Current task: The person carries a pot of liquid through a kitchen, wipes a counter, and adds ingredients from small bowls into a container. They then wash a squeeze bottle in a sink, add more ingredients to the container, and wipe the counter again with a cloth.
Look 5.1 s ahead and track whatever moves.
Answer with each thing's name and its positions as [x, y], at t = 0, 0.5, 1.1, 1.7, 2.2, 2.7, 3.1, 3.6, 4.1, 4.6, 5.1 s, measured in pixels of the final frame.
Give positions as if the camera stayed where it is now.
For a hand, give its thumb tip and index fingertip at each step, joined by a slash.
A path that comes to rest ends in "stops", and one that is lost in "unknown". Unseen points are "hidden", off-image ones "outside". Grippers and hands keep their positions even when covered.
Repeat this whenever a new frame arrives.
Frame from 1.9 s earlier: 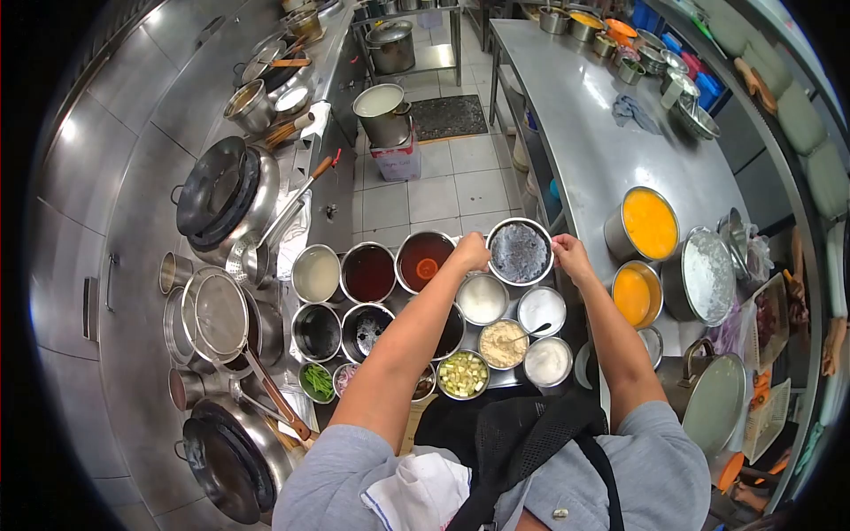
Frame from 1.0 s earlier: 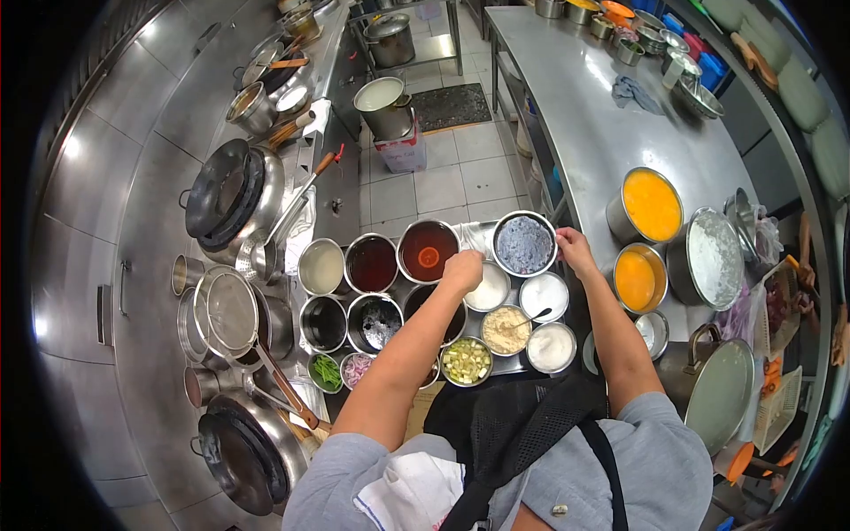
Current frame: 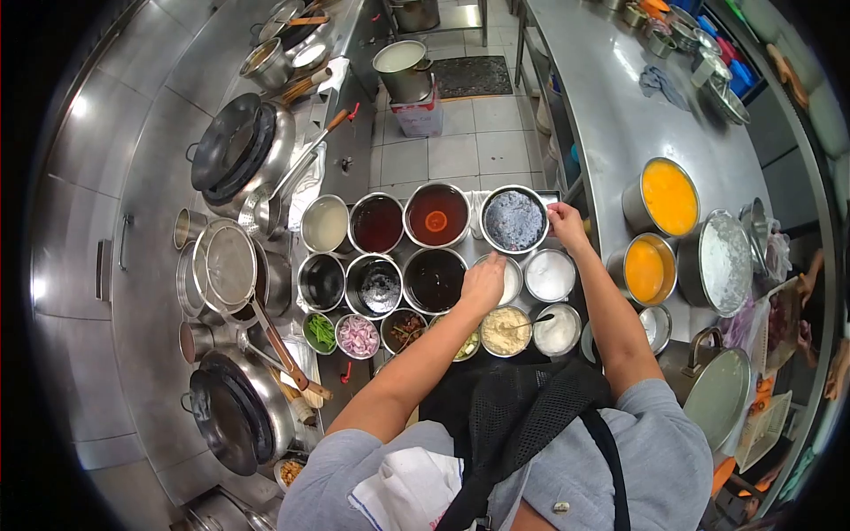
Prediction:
squeeze bottle with yellowish top: hidden hidden hidden [649, 478] [649, 478] [651, 483] [645, 476] [647, 485] [647, 485] [647, 487] outside
translucent squeeze bottle with pale top: hidden hidden hidden [690, 445] [690, 445] [690, 445] [690, 445] [694, 444] [710, 524] [637, 484] outside
left hand: [494, 267]/[500, 255] [483, 242]/[477, 238] [472, 255]/[467, 244] [538, 333]/[539, 319] [612, 467]/[622, 459] [643, 504]/[670, 491] [636, 486]/[657, 474] [691, 463]/[707, 447] outside/[723, 530] [622, 511]/[647, 494] outside
right hand: [547, 206]/[543, 207] [540, 207]/[535, 208] [575, 223]/[571, 215] [558, 452]/[559, 446] [650, 503]/[656, 496] [641, 494]/[663, 488] [601, 512]/[608, 507] outside outside/[593, 527] [641, 496]/[656, 495] outside

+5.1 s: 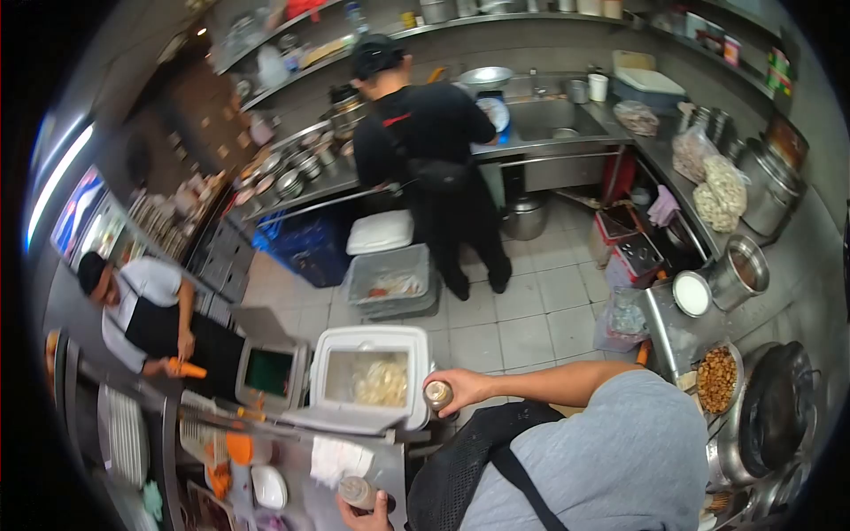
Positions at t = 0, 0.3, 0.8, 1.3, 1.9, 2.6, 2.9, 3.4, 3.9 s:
squeeze bottle with yellowish top: [440, 397] [545, 282] [593, 190] [604, 129] [603, 101] stops
translucent squeeze bottle with pale top: [356, 495] [440, 319] [513, 203] [539, 119] [539, 99] [536, 96] [532, 103] [536, 89] [538, 95]
left hand: [384, 491]/[355, 484] [464, 308]/[436, 298] [530, 198]/[516, 188] [544, 116]/[539, 107] [548, 95]/[539, 90] [544, 92]/[536, 87] [541, 97]/[534, 97] [533, 77]/[532, 80] [545, 88]/[538, 90]
right hand: [443, 414]/[426, 388] [547, 288]/[542, 266] [588, 178]/[594, 168] [596, 116]/[602, 113] [596, 92]/[603, 88] [544, 79]/[544, 74] [544, 97]/[547, 102] [539, 79]/[538, 84] [575, 89]/[577, 89]

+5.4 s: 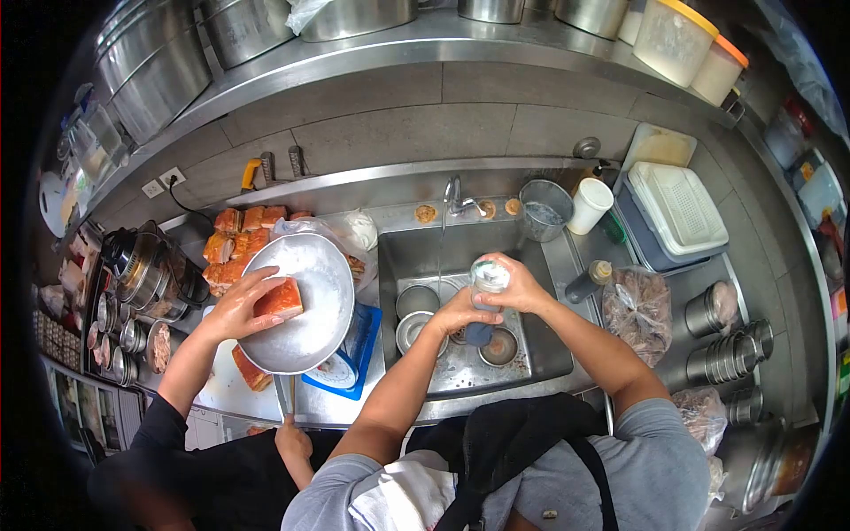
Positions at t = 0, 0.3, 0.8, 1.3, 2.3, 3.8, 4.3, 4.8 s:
translucent squeeze bottle with pale top: [483, 305] [487, 290] [488, 284] [476, 284] [453, 229] [450, 245] [454, 241] [430, 233]
blue sponge: [489, 275] [499, 260] [478, 254] [507, 223] [547, 183] [542, 203] stops
left hand: [499, 320]/[500, 298] [494, 319]/[474, 298] [497, 320]/[497, 311] [497, 275]/[472, 250] [466, 211]/[452, 204] [448, 224]/[444, 226] [446, 207]/[449, 210] [453, 233]/[441, 230]
right hand: [478, 301]/[477, 264] [481, 273]/[495, 245] [479, 278]/[480, 247] [473, 293]/[494, 266] [544, 184]/[566, 173] [433, 201]/[424, 208] [457, 238]/[442, 249] [441, 230]/[434, 229]

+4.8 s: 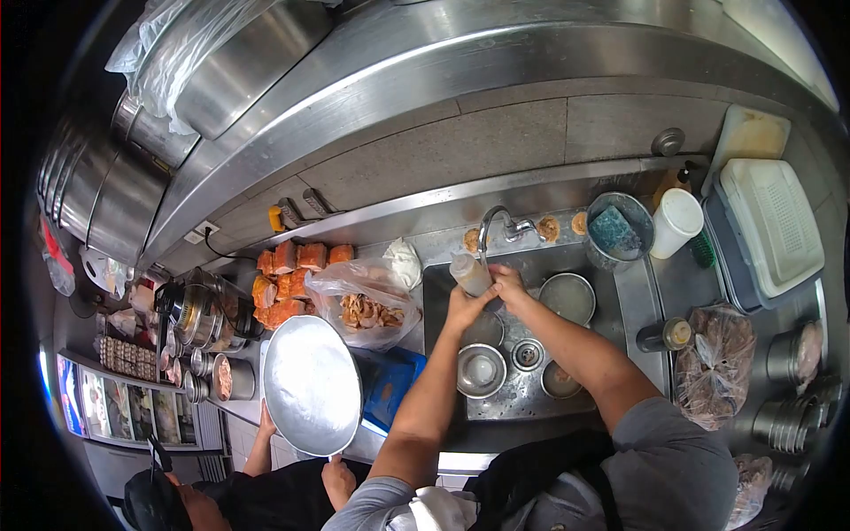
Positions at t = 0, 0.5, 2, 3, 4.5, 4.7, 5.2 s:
squeeze bottle with yellowish top: [663, 336] [663, 336] [487, 291] [520, 370] [532, 351] [523, 340] [511, 329]
translucent squeeze bottle with pale top: [473, 277] [429, 238] stops
blue sponge: [612, 230] [612, 230] [607, 212] [522, 373] [539, 335] [539, 343] [543, 345]
left hand: [496, 284]/[485, 275] [451, 238]/[423, 230] [509, 298]/[492, 280] [531, 400]/[531, 363] [524, 409]/[548, 377] [523, 393]/[539, 348] [540, 327]/[516, 313]
right hand: [490, 267]/[482, 264] [535, 312]/[530, 304] [612, 217]/[617, 205] [511, 398]/[515, 347] [535, 374]/[515, 313] [509, 384]/[521, 319] [510, 356]/[536, 315]

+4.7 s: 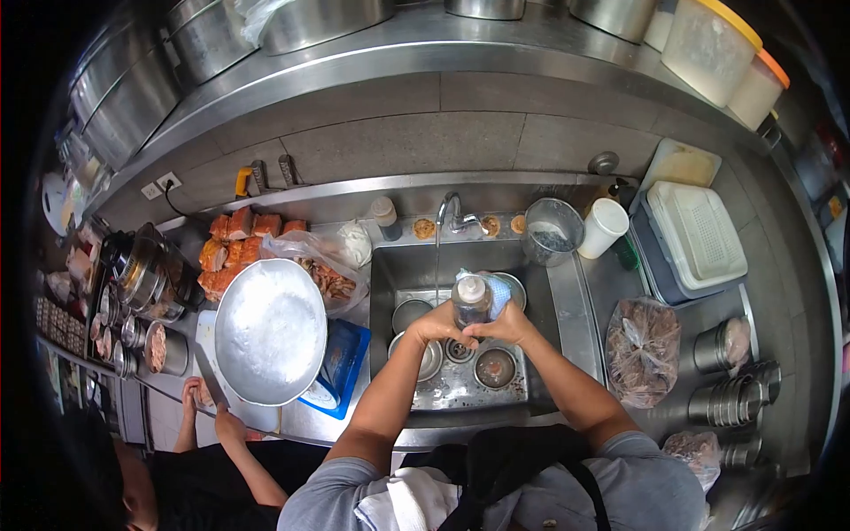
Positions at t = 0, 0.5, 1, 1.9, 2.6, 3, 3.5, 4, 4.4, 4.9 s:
squeeze bottle with yellowish top: [471, 303] [468, 283] [471, 294] [480, 363] [442, 350] [440, 292] [448, 259] [434, 246] [442, 261] [446, 259]
blue sponge: [493, 291] [490, 300] [480, 293] hidden hidden [503, 284] [549, 234] stops
left hand: [476, 344]/[488, 305] [494, 276]/[474, 264] [486, 277]/[475, 250] [500, 351]/[489, 341] [459, 353]/[442, 348] [453, 286]/[438, 277] [458, 246]/[448, 237] [451, 242]/[440, 238] [453, 239]/[440, 234] [459, 254]/[432, 230]
right hand: [466, 329]/[475, 274] [464, 310]/[487, 274] [474, 316]/[457, 290] [480, 328]/[465, 325] [451, 351]/[432, 354] [506, 279]/[496, 285] [496, 240]/[496, 228] [442, 246]/[442, 252] [439, 226]/[424, 236] [451, 256]/[437, 265]

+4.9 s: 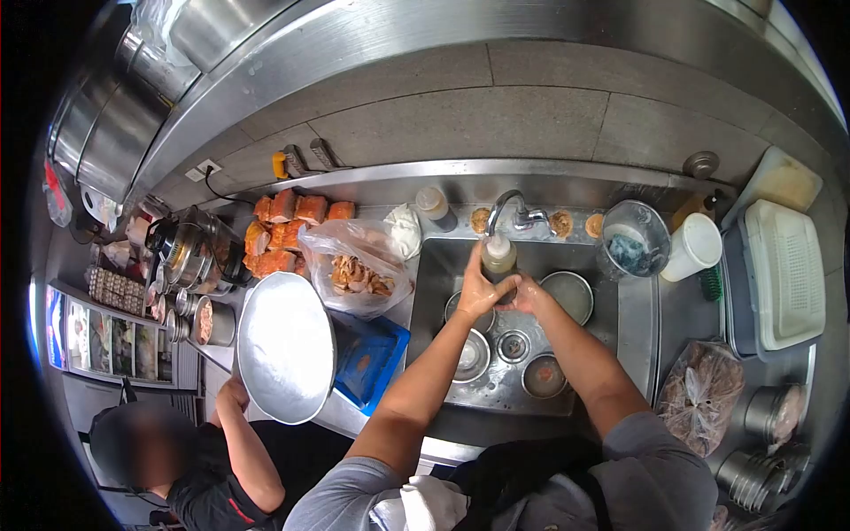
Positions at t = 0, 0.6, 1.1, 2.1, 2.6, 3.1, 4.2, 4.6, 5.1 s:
squeeze bottle with yellowish top: [499, 268] [481, 281] [489, 262] [465, 329] [478, 289] [494, 264] [478, 287] [476, 291] [427, 410]
chrome faucet handle: [542, 216] [542, 216] [542, 216] [542, 216] [542, 216] [542, 216] [542, 216] [543, 219] [525, 222]
left hand: [512, 269]/[482, 237] [501, 291]/[487, 264] [510, 249]/[481, 226] [483, 335]/[465, 314] [499, 292]/[478, 272] [507, 274]/[491, 240] [497, 296]/[479, 271] [492, 299]/[475, 271] [442, 412]/[425, 388]
right hand: [508, 261]/[491, 270] [477, 241]/[471, 245] [506, 241]/[491, 243] [464, 232]/[470, 243] [492, 231]/[484, 238] [503, 257]/[486, 274] [474, 246]/[472, 249] [554, 216]/[550, 229] [419, 218]/[441, 184]

